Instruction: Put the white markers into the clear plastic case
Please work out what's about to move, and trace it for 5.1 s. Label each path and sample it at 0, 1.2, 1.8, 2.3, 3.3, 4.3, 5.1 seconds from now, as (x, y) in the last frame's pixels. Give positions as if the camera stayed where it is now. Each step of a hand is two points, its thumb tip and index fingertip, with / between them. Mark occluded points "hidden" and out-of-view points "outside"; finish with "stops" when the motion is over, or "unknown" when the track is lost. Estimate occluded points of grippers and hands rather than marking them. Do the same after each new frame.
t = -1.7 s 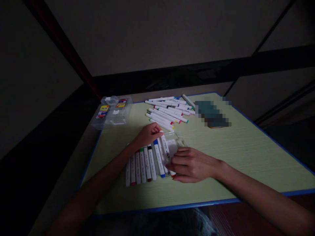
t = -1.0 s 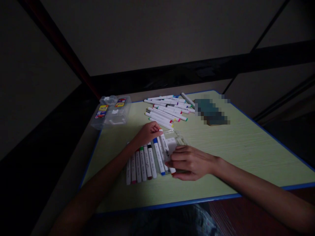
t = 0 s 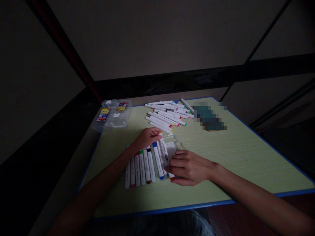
white marker with orange end: (165, 155) (165, 149) (163, 134) (159, 130) (145, 122) (142, 122) (142, 122)
left hand: (161, 137)/(162, 134) (159, 131)/(159, 131) (162, 132)/(155, 117) (161, 130)/(151, 112) (147, 125)/(140, 116) (143, 126)/(141, 122) (143, 126)/(142, 124)
right hand: (172, 183)/(167, 173) (172, 172)/(165, 162) (172, 157)/(166, 153) (173, 157)/(164, 149) (173, 158)/(164, 152) (172, 159)/(165, 154) (172, 159)/(164, 155)

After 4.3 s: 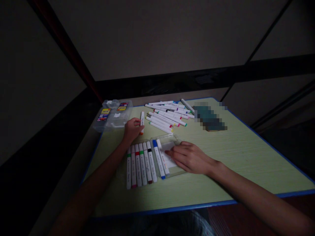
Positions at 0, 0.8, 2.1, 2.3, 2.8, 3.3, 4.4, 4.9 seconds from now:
white marker with orange end: (142, 123) (142, 123) (140, 119) (140, 119) (142, 116) stops
left hand: (144, 126)/(142, 122) (143, 127)/(143, 125) (146, 128)/(142, 120) (146, 127)/(141, 120) (147, 127)/(142, 120) (147, 125)/(145, 120) (156, 128)/(159, 127) (155, 128)/(159, 128)
right hand: (173, 159)/(165, 154) (172, 159)/(165, 155) (171, 160)/(166, 156) (172, 160)/(168, 158) (172, 160)/(170, 159) (172, 164)/(176, 164) (175, 158)/(179, 159) (174, 159)/(179, 160)

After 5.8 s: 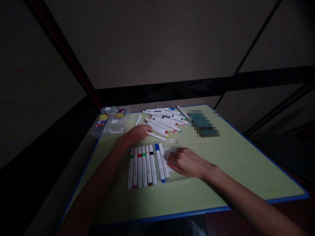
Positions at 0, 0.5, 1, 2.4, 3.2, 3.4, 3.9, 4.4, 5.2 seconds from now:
white marker with green end: (156, 136) (153, 133) (152, 131) (167, 129) (172, 135) (177, 140) (175, 153) (175, 153) (172, 137)
left hand: (149, 134)/(151, 134) (147, 131)/(150, 131) (147, 127)/(149, 128) (158, 130)/(159, 126) (159, 143)/(159, 138) (164, 147)/(167, 139) (177, 150)/(175, 140) (180, 153)/(177, 140) (174, 137)/(170, 118)
right hand: (169, 164)/(174, 166) (169, 164)/(175, 166) (169, 162)/(175, 165) (182, 132)/(182, 129) (188, 130)/(186, 128) (190, 129)/(189, 129) (184, 135)/(182, 135) (183, 136)/(180, 134) (175, 142)/(181, 142)

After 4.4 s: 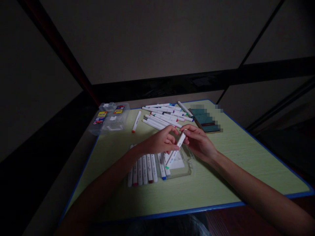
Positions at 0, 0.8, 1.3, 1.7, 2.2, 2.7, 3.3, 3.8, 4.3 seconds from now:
white marker with green end: (176, 150) (173, 134) (168, 129) (167, 129) (169, 133) (170, 145) (169, 153) (168, 155) (169, 156)
left hand: (181, 150)/(178, 137) (175, 134)/(171, 114) (171, 128)/(163, 111) (169, 128)/(162, 112) (170, 132)/(167, 115) (164, 126)/(166, 126) (164, 135)/(164, 135) (164, 138)/(164, 137) (164, 139)/(164, 139)
right hand: (184, 132)/(181, 130) (176, 139)/(183, 139) (172, 148)/(180, 149) (172, 149)/(177, 150) (174, 154)/(183, 155) (174, 166)/(186, 168) (173, 172)/(187, 174) (173, 174)/(184, 173) (173, 175)/(184, 172)

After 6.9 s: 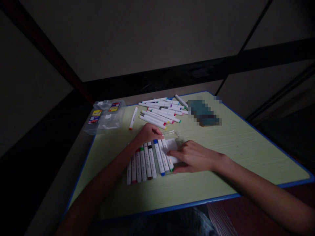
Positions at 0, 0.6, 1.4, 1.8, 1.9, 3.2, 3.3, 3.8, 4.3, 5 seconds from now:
right hand: (173, 171)/(171, 157) (175, 173)/(186, 168) (174, 173)/(181, 166) (173, 173)/(181, 166) (174, 173)/(181, 166) stops

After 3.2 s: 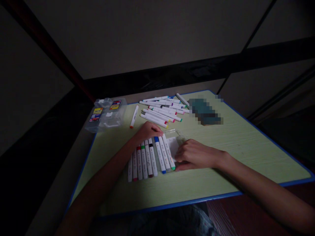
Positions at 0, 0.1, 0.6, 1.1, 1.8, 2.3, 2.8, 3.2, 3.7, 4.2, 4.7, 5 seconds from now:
right hand: (175, 171)/(184, 164) (176, 171)/(184, 165) (176, 172)/(185, 165) (176, 172)/(185, 165) (175, 171)/(184, 165) (175, 171)/(185, 165) (175, 172)/(185, 166) (176, 171)/(186, 167) (170, 175)/(179, 174) stops

